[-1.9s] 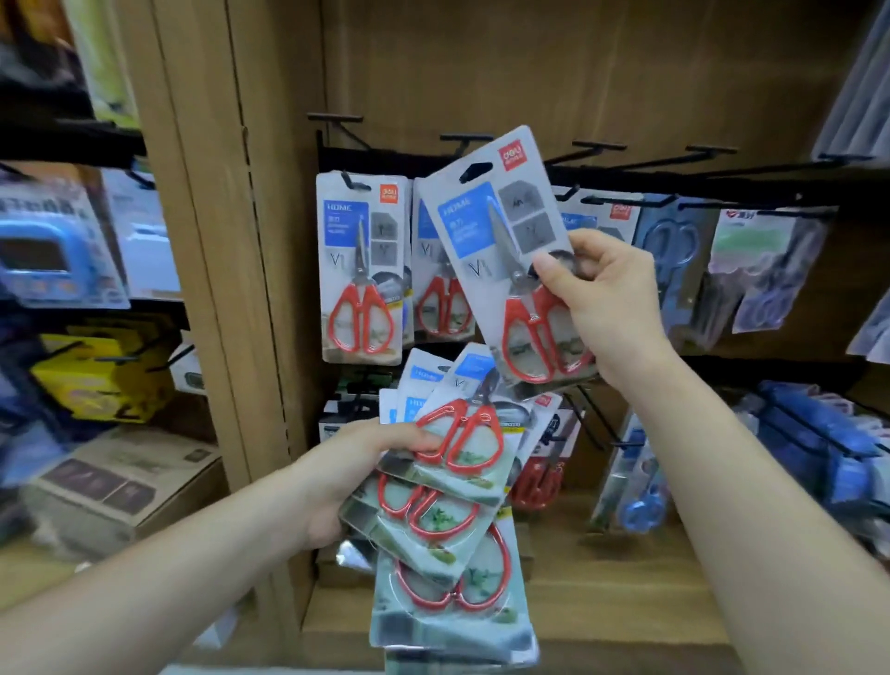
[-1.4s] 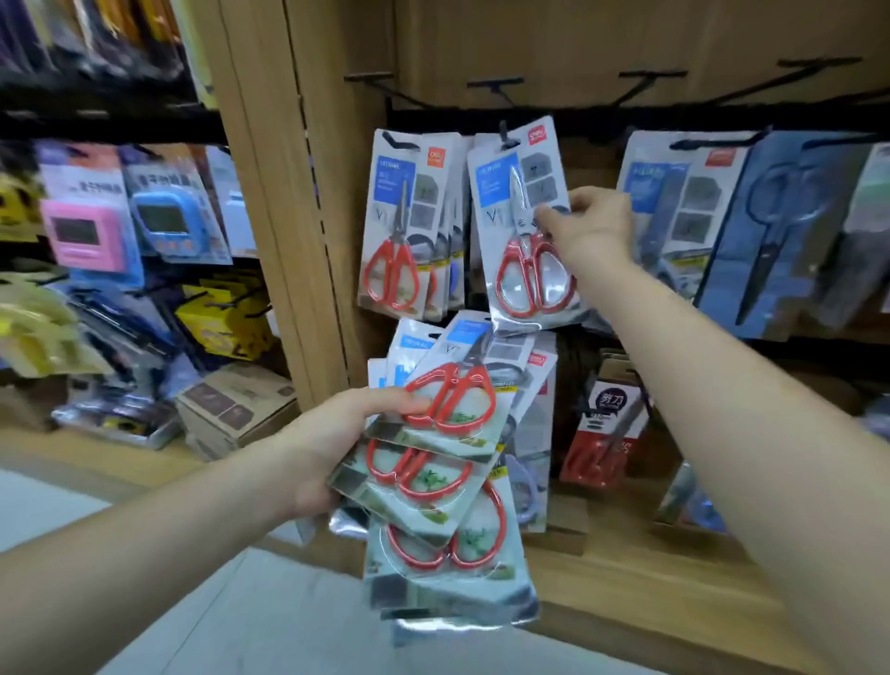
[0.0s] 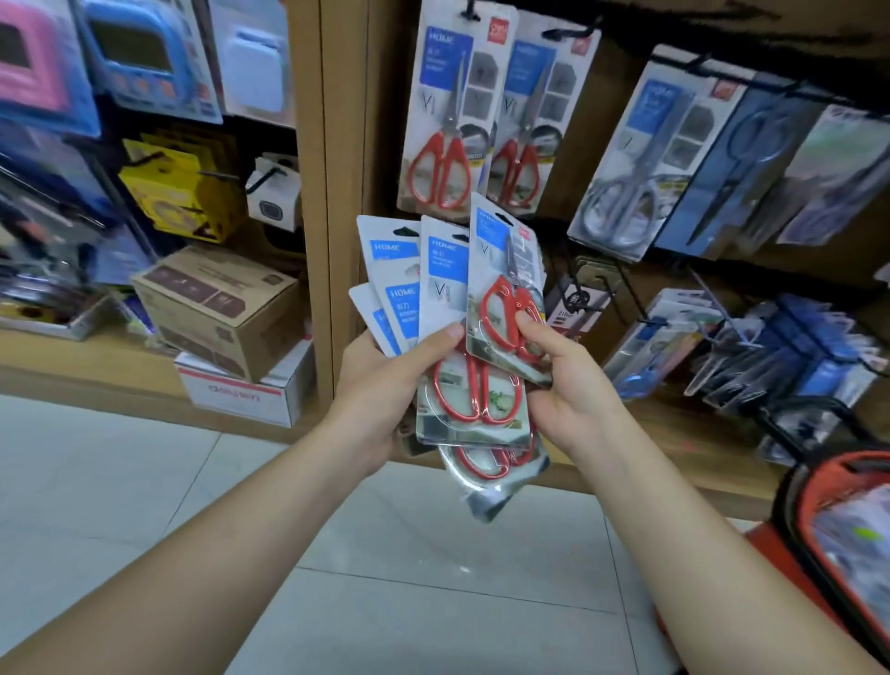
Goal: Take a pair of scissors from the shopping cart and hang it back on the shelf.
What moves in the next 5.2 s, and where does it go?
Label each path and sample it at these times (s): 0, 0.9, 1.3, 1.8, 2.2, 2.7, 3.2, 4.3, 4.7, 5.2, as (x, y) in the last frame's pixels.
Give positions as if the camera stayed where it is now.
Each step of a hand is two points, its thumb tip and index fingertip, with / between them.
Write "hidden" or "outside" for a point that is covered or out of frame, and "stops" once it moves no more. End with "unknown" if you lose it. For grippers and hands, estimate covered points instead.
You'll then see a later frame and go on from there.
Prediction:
stack of red scissors packs: (452, 355) (427, 296) (422, 277) (416, 282) (459, 349) (472, 385) (511, 403) (545, 339) (584, 333) (592, 330)
red-handled scissors pack: (508, 290) (570, 205) (571, 156) (558, 123) (534, 114) (534, 114) (534, 114) (534, 114) hidden hidden
red-handled scissors pack: hidden hidden hidden hidden (502, 291) (499, 324) (481, 306) (494, 145) (560, 140) (544, 117)
red-handled scissors pack: hidden hidden hidden hidden hidden hidden hidden (539, 213) (602, 210) (603, 210)
left hand: (461, 328)/(439, 311) (391, 270)/(389, 250) (387, 256)/(381, 234) (378, 262)/(370, 241) (439, 296)/(420, 279) (445, 312)/(437, 303) (481, 326)/(447, 294) (441, 204)/(421, 131) (496, 185)/(479, 123) (500, 167)/(478, 105)
right hand: (506, 317)/(485, 317) (586, 260)/(577, 249) (580, 205)/(574, 202) (568, 175)/(583, 187) (519, 303)/(470, 312) (496, 365)/(485, 342) (530, 346)/(534, 329) (564, 315)/(586, 301) (614, 314)/(642, 305) (622, 310)/(646, 305)

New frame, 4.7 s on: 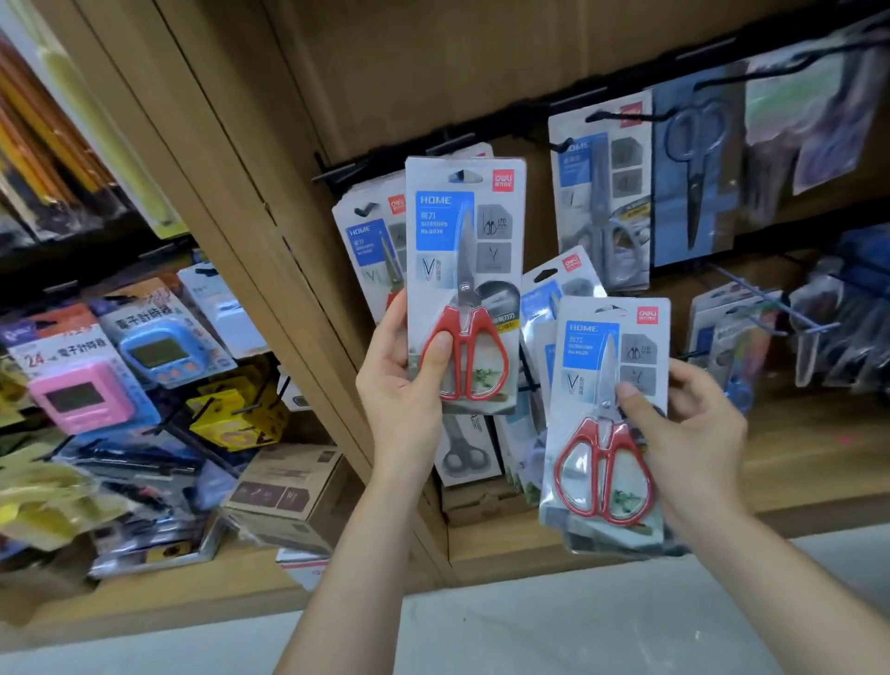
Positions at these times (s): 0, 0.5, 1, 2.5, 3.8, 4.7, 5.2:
stack of red scissors packs: (601, 418) (614, 408) (639, 395) (628, 400) (627, 399) (635, 394) (619, 382)
red-handled scissors pack: (466, 285) (459, 255) (480, 237) (476, 196) hidden hidden hidden
red-handled scissors pack: (556, 295) (563, 292) (592, 280) (520, 323) (473, 260) (481, 226) (486, 226)
left hand: (441, 334)/(404, 292) (449, 301)/(407, 265) (494, 276)/(480, 213) (493, 329)/(501, 361) (442, 293)/(452, 304) (510, 274)/(499, 223) (540, 338)/(550, 339)
right hand: (622, 386)/(644, 367) (629, 377)/(651, 361) (653, 371)/(671, 357) (635, 370)/(614, 358) (635, 368)/(624, 362) (641, 366)/(626, 363) (623, 361)/(605, 351)

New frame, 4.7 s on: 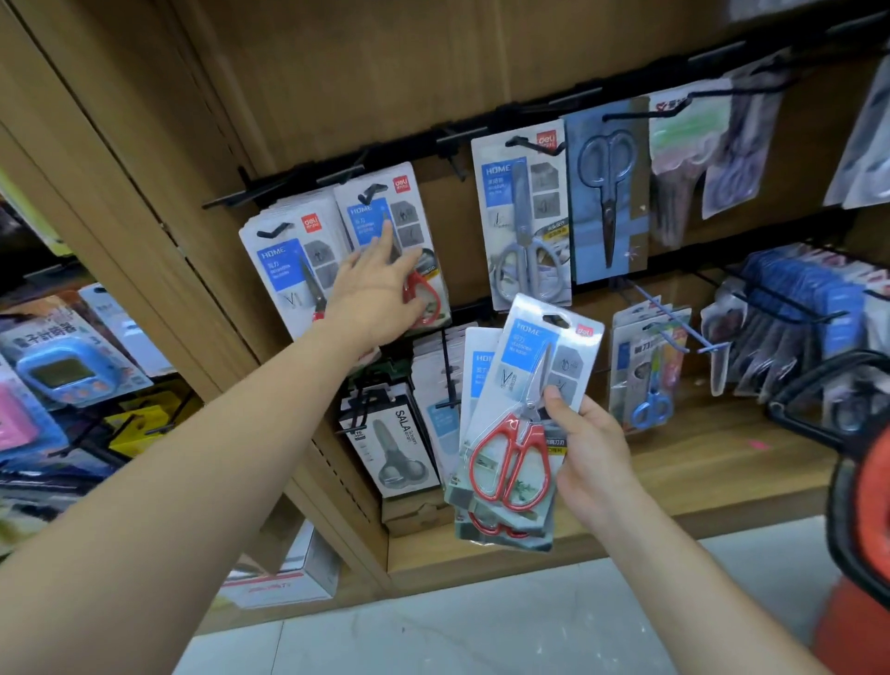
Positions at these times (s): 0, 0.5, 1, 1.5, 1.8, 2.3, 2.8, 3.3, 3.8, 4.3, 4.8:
stack of red scissors packs: (521, 418) (508, 406) (511, 417) (511, 416) (512, 418) (514, 417) (511, 418) (432, 292) (429, 271) (409, 254) (409, 254)
red-handled scissors pack: (477, 390) (455, 404) (396, 316) (381, 294) (384, 281) (397, 258) (384, 257) (384, 257) hidden hidden hidden
left hand: (429, 293)/(421, 243) (447, 360)/(456, 360) (359, 265)/(369, 263) (333, 241)/(343, 242) (332, 248)/(309, 227) (403, 277)/(390, 227) (323, 283)/(317, 253) (300, 283)/(271, 224) (308, 292)/(272, 224) (329, 327)/(269, 257) (742, 536)/(762, 506)
right hand: (543, 386)/(532, 382) (526, 381)/(513, 370) (521, 394)/(520, 380) (522, 391)/(523, 378) (524, 391)/(525, 377) (526, 392)/(526, 379) (514, 395)/(515, 377) (418, 269)/(407, 255) (407, 246)/(406, 242) (488, 312)/(499, 297) outside

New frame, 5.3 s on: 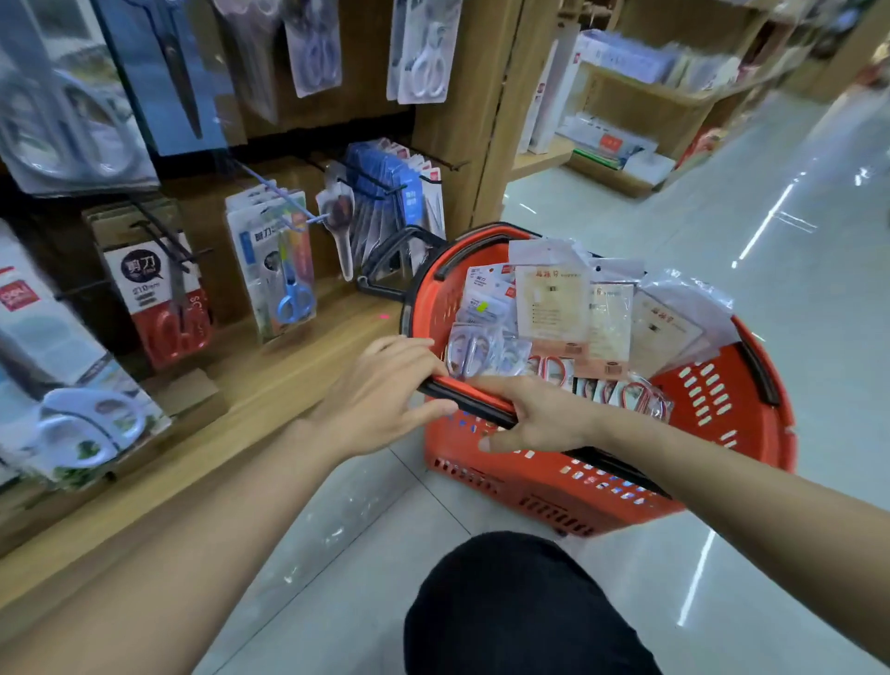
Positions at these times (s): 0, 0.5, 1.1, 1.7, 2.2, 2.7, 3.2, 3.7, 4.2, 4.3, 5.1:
red-handled scissors pack: (637, 399) (637, 399) (619, 402) (634, 303) (514, 274) (483, 283) (498, 292) (442, 244) (29, 253) outside outside
red-handled scissors pack: hidden hidden hidden hidden hidden hidden (592, 410) (504, 312) (275, 227) (199, 228) outside
red-handled scissors pack: hidden hidden hidden (575, 422) (575, 422) (575, 423) (583, 370) (555, 270) (333, 226) (259, 226) outside
red shopping basket: (598, 383) (627, 351) (579, 354) (536, 365) stops
left hand: (454, 402)/(440, 384) (445, 404)/(412, 399) (450, 414)/(388, 427) (539, 336)/(529, 299) (454, 288)/(444, 277) (444, 272)/(444, 260) (463, 274)/(463, 265) (386, 231)/(383, 225) (30, 202)/(25, 199) outside outside
right hand: (481, 443)/(464, 405) (584, 385)/(579, 381) (580, 397)/(576, 359) (625, 277)/(625, 273) (544, 324)/(534, 328) (564, 415)/(519, 387) (606, 358)/(585, 334) (576, 279)/(576, 287) (356, 253)/(338, 278) (296, 249)/(283, 277) (43, 165)/(57, 184)

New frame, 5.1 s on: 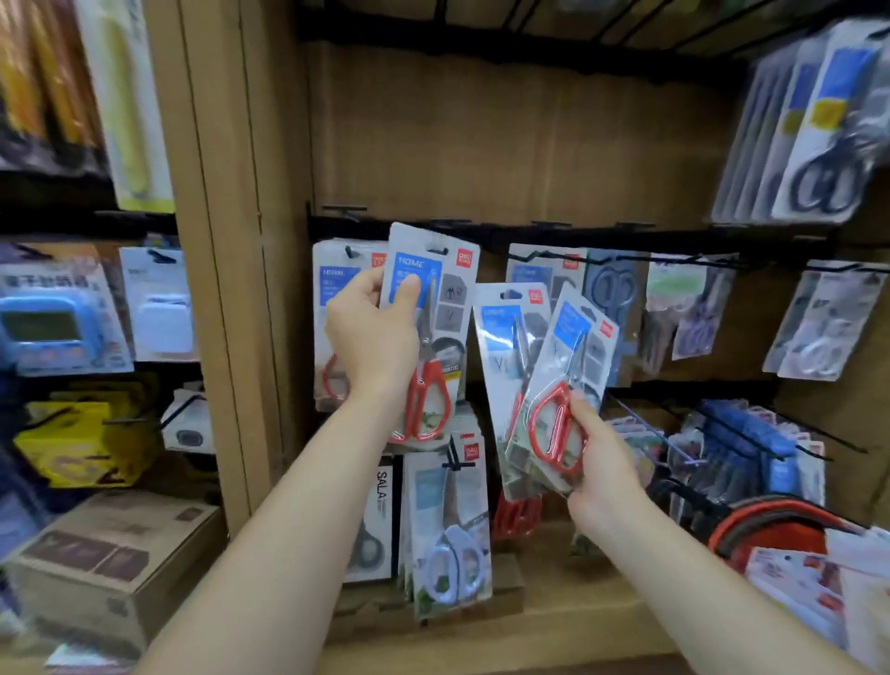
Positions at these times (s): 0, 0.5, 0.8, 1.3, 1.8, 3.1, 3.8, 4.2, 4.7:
red-handled scissors pack: (427, 334) (442, 339) (453, 336) (454, 326) (454, 326) hidden hidden hidden hidden
red-handled scissors pack: (510, 376) (518, 382) (519, 385) (525, 385) (488, 382) (434, 323) (411, 338) (411, 338) hidden
red-handled scissors pack: (563, 390) (580, 396) (585, 405) (594, 408) (547, 413) (519, 425) (459, 342) (450, 342) (420, 332)
left hand: (409, 274)/(414, 277) (420, 288)/(399, 268) (458, 294)/(455, 260) (477, 297)/(472, 300) (471, 357)/(465, 351) (428, 334)/(420, 281) (366, 368)/(372, 317) (365, 374)/(361, 314) (368, 376)/(366, 319)
right hand: (563, 390)/(552, 399) (586, 399)/(567, 404) (583, 407)/(572, 413) (592, 411)/(574, 416) (546, 419)/(530, 420) (528, 429)/(524, 431) (488, 346)/(485, 360) (472, 339)/(478, 360) (421, 384)/(408, 327)

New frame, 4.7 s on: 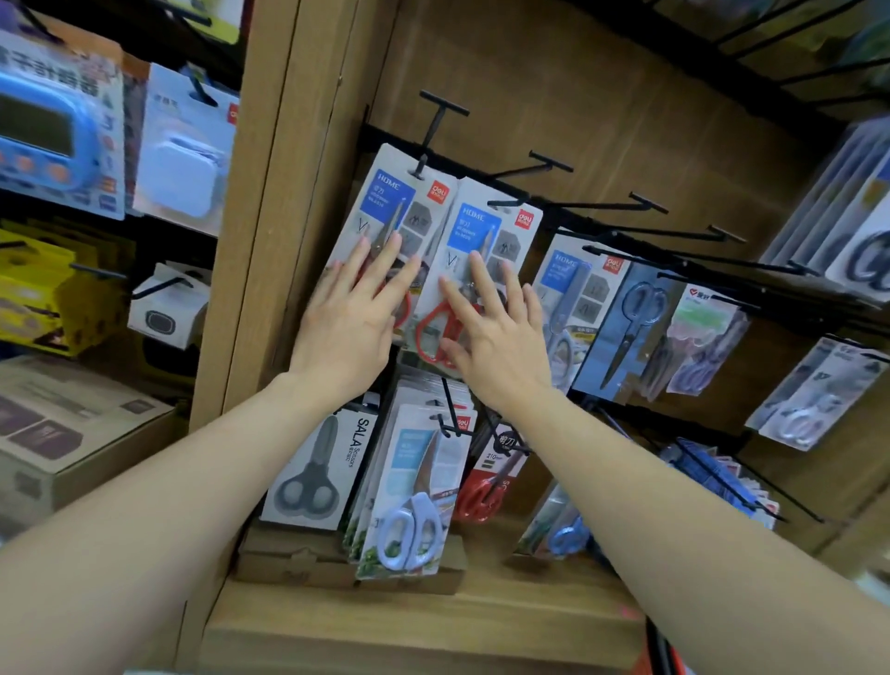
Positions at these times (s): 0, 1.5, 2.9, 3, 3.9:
orange and cream scissors packet: hidden (802, 662) outside outside outside
left hand: (389, 312)/(409, 249) outside (802, 669)/(816, 612) outside outside
right hand: (441, 339)/(446, 274) outside outside outside outside

